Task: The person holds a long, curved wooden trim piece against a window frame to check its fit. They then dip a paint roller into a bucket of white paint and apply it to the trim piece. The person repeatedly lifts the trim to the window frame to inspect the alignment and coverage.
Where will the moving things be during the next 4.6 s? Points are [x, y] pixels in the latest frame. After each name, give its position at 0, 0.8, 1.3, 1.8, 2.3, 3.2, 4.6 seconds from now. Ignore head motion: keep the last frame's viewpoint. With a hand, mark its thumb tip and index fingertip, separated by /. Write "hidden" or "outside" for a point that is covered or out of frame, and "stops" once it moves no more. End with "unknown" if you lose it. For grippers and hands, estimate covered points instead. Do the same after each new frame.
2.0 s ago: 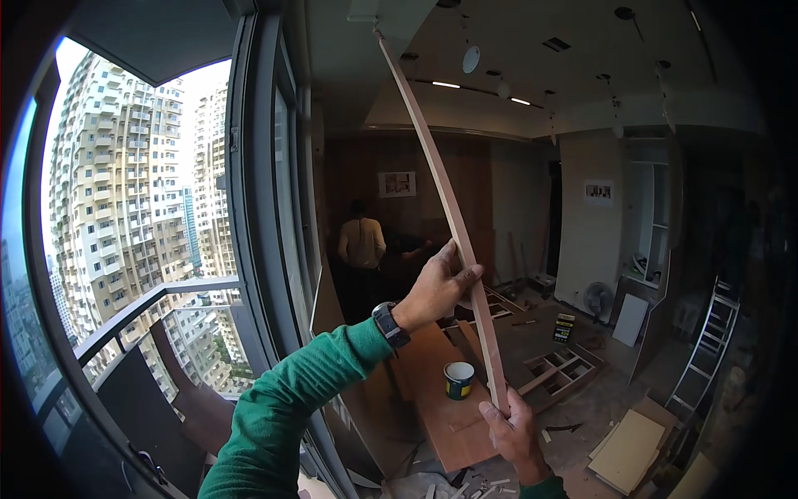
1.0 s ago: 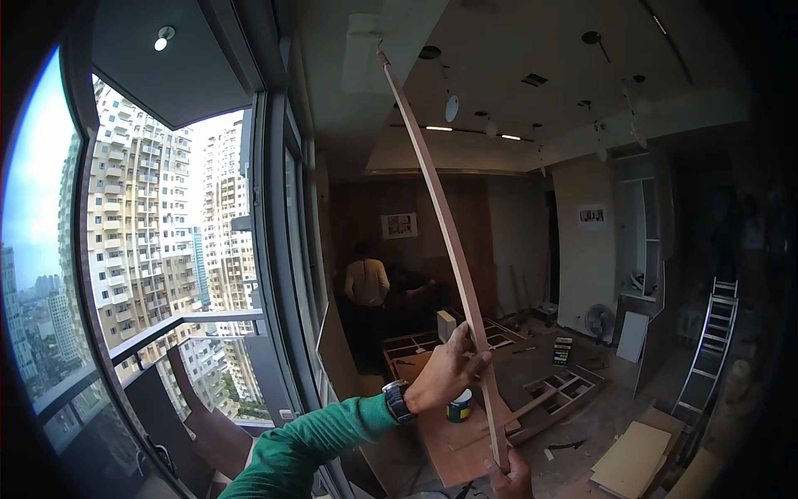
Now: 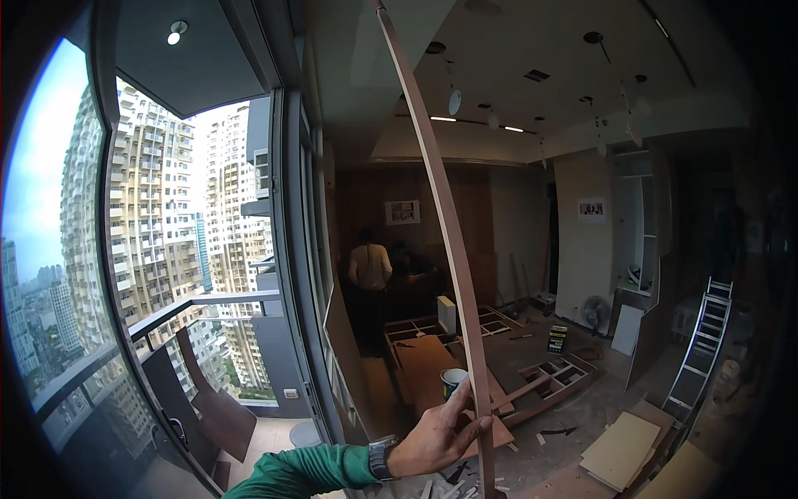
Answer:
paint roller on a long wooden pole: [456, 256] [395, 237] [378, 223] [400, 242] [436, 257] [420, 251] [442, 249]
left hand: [485, 420]/[471, 370] [409, 273]/[410, 268] [387, 233]/[389, 240] [425, 323]/[410, 304] [459, 412]/[438, 379] [445, 357]/[431, 328] [469, 363]/[453, 331]
right hand: outside/[481, 492] [418, 396]/[428, 390] [395, 339]/[405, 340] [423, 443]/[430, 432] outside/[453, 491] [441, 472]/[452, 464] [467, 449]/[471, 444]

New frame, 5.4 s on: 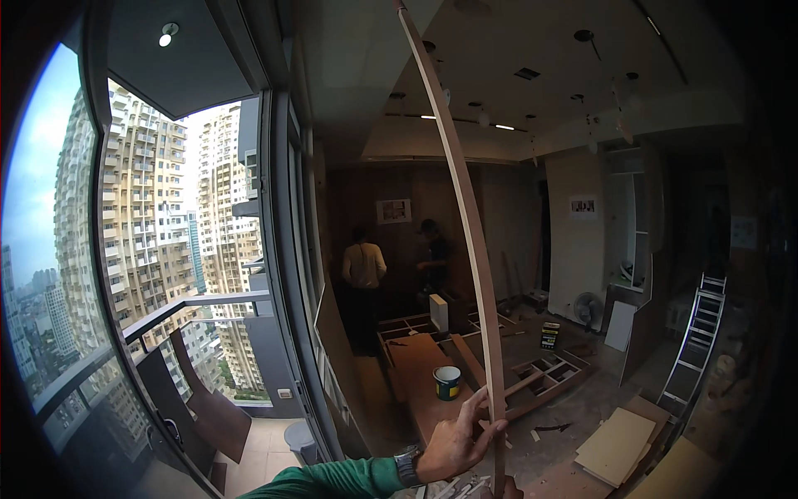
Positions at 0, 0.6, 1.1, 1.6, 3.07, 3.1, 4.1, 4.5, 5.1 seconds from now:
paint roller on a long wooden pole: [479, 256] [419, 236] [412, 214] [450, 239] [478, 245] [477, 246] [413, 233] [380, 221] [386, 242]
left hand: [501, 426]/[482, 387] [440, 291]/[432, 277] [424, 237]/[423, 243] [474, 325]/[459, 300] [513, 368]/[493, 330] [509, 358]/[488, 322] [429, 267]/[419, 255] [391, 246]/[391, 244] [410, 312]/[393, 288]
right hand: [484, 490]/[491, 488] [446, 392]/[454, 380] [438, 319]/[441, 321] [479, 419]/[481, 411] [507, 454]/[512, 448] [503, 449]/[508, 443] [443, 353]/[444, 349] [404, 333]/[410, 332] [412, 414]/[418, 408]

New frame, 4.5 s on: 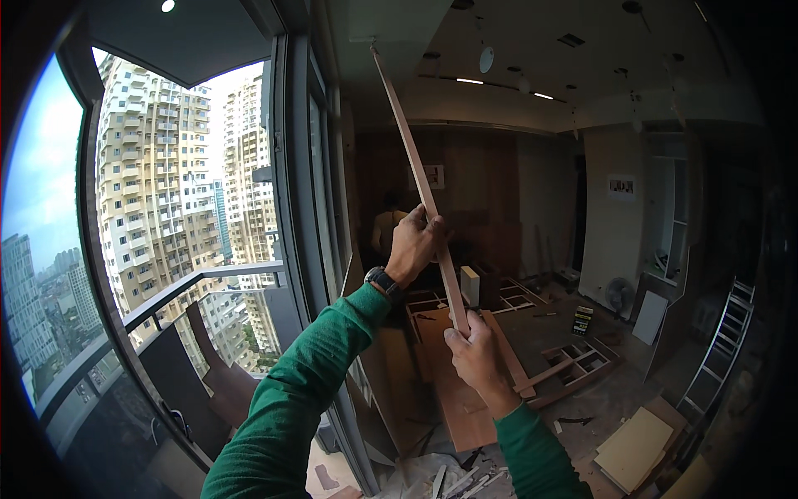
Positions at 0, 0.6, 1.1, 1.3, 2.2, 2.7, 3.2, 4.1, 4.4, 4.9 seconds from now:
paint roller on a long wooden pole: [423, 187] [434, 214] [461, 220] [475, 226] [516, 232] [453, 199] [455, 187] [519, 202] [560, 216] [614, 246]
left hand: [436, 219]/[435, 216] [462, 309]/[440, 275] [490, 447]/[470, 393] [500, 475]/[479, 423] [544, 405]/[528, 368] [471, 250]/[466, 245] [470, 214]/[466, 220] [549, 278]/[528, 273] [589, 357]/[561, 349] [619, 422]/[601, 401]
right hand: [449, 329]/[455, 327] [452, 430]/[459, 422] outside/[468, 494] outside [502, 498]/[513, 490] [475, 384]/[483, 379] [486, 324]/[490, 323] [535, 408]/[536, 399] [545, 465]/[550, 459] outside

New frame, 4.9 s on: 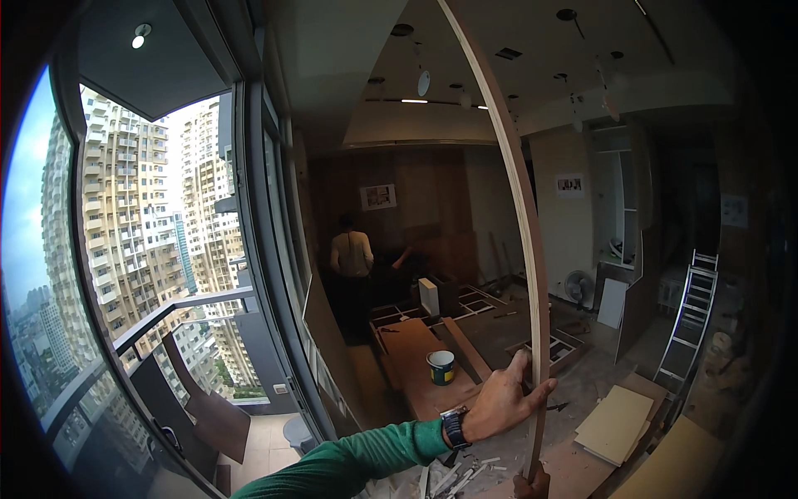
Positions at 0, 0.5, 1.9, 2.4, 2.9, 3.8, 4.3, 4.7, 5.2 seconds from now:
paint roller on a long wooden pole: [530, 237] [486, 370] [468, 385] [465, 377] [461, 403] stops
left hand: [551, 381]/[533, 367] [499, 383]/[492, 379] [469, 382]/[473, 385] [468, 379]/[474, 382] [469, 408]/[471, 413] [469, 423]/[470, 427] [472, 408]/[475, 411] [469, 408]/[469, 412] [475, 413]/[471, 417]
right hand: [519, 475]/[522, 476] outside [487, 418]/[488, 402] [494, 410]/[488, 394] [488, 471]/[485, 447] [457, 481]/[468, 478] [480, 468]/[489, 457] [474, 458]/[482, 452] [471, 474]/[473, 479]

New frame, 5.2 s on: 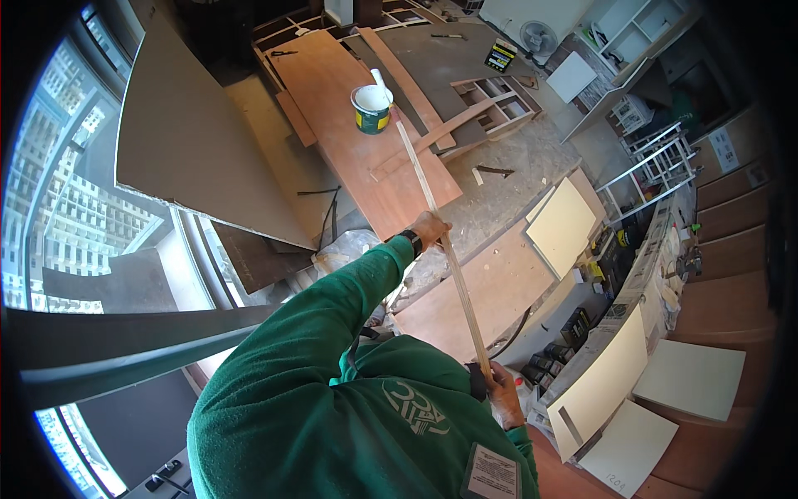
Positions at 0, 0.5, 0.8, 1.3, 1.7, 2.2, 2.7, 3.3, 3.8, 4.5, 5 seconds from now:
paint roller on a long wooden pole: [435, 215] [457, 189] [532, 96] hidden hidden hidden hidden hidden hidden hidden hidden
left hand: [452, 225]/[443, 226] [479, 248]/[462, 234] [574, 293]/[565, 253] unknown
right hand: [481, 371]/[478, 366] [486, 383]/[483, 376] [467, 379]/[467, 378] [473, 427]/[469, 405] [482, 452]/[474, 423] [492, 488]/[486, 458] outside/[404, 475] [116, 349]/[166, 321] [388, 482]/[386, 461] [464, 498]/[453, 473] outside/[457, 488]

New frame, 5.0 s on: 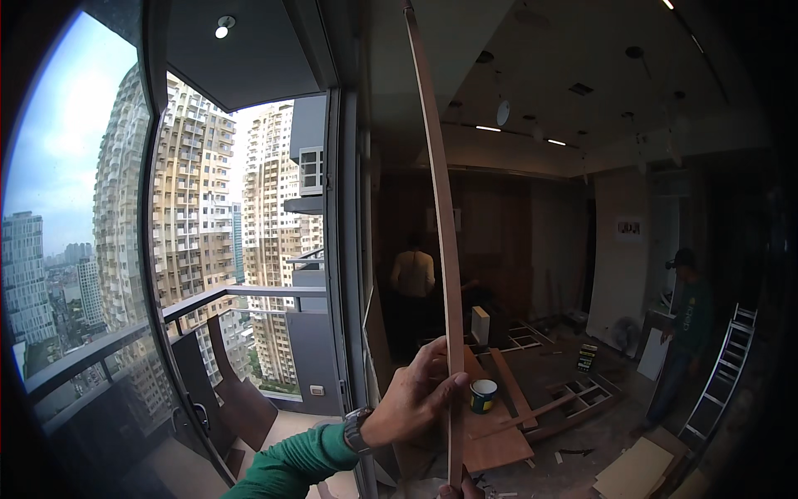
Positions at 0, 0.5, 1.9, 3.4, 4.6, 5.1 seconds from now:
paint roller on a long wooden pole: [450, 262] [432, 256] [400, 244] [413, 264] [410, 259] [398, 254]
left hand: [461, 377]/[451, 335] [443, 329]/[436, 300] [409, 268]/[411, 264] [426, 396]/[416, 377] [420, 388]/[413, 375] [406, 346]/[400, 339]
right hand: [443, 485]/[443, 471] [435, 448]/[436, 437] [400, 305]/[402, 295] [413, 451]/[412, 443] [411, 446]/[412, 431] [394, 409]/[396, 398]

